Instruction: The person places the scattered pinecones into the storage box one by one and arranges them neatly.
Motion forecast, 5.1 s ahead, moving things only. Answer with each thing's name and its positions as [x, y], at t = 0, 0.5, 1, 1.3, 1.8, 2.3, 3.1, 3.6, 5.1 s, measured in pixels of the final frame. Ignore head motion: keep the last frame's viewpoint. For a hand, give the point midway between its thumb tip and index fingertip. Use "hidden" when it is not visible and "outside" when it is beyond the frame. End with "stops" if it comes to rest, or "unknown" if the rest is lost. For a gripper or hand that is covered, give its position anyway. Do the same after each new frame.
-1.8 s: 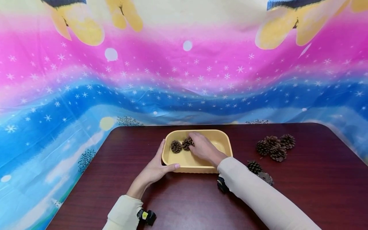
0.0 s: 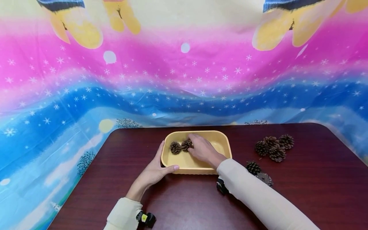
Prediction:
right hand: [189, 144] [190, 144] [190, 142] [191, 141] [193, 139] [199, 138] [209, 134] [217, 135] [232, 141]

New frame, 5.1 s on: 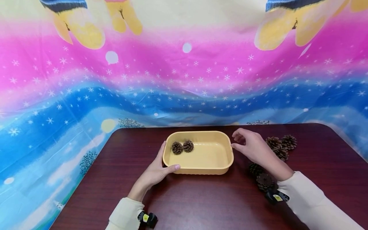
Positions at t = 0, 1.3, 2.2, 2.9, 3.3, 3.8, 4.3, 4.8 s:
right hand: [234, 141] [241, 148] [241, 151] [247, 150] [259, 148] [271, 146] [281, 146] [285, 148]

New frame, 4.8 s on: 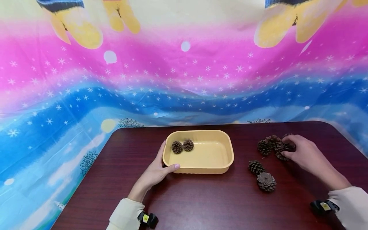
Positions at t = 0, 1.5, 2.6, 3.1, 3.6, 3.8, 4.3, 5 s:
brown pinecone: [281, 152] [282, 151] [285, 147] [284, 144] [280, 140] [278, 140] [271, 138] [256, 135]
right hand: [286, 147] [285, 150] [284, 146] [280, 142] [275, 138] [273, 138] [266, 136] [252, 134]

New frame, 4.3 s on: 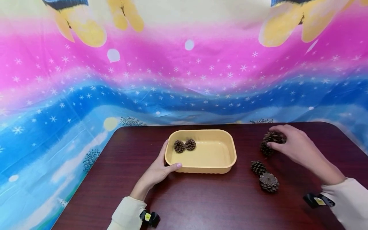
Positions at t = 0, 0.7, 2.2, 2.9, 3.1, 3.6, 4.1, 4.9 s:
brown pinecone: [275, 139] [260, 135] [217, 138] [208, 139] [206, 139] [204, 140] stops
right hand: [270, 137] [256, 134] [215, 137] [207, 138] [205, 138] [203, 140] stops

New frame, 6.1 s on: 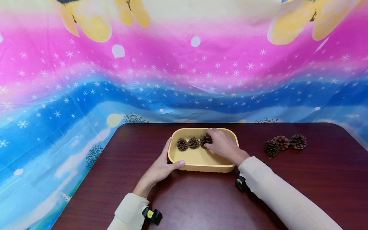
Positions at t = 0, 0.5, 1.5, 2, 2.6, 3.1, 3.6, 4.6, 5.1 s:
right hand: [207, 139] [207, 139] [210, 136] [215, 132] [227, 127] [240, 122] [256, 120] [298, 120] [307, 125]

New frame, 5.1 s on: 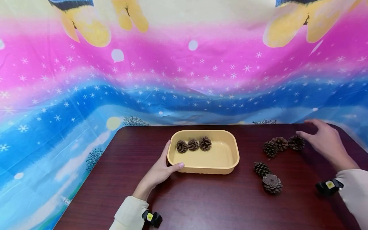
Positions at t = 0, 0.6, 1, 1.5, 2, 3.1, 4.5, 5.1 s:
brown pinecone: [297, 143] [297, 143] [296, 143] [297, 144] [298, 143] [300, 133] [268, 124] [251, 127]
right hand: [304, 126] [298, 134] [298, 137] [298, 140] [300, 139] [299, 129] [267, 121] [250, 124]

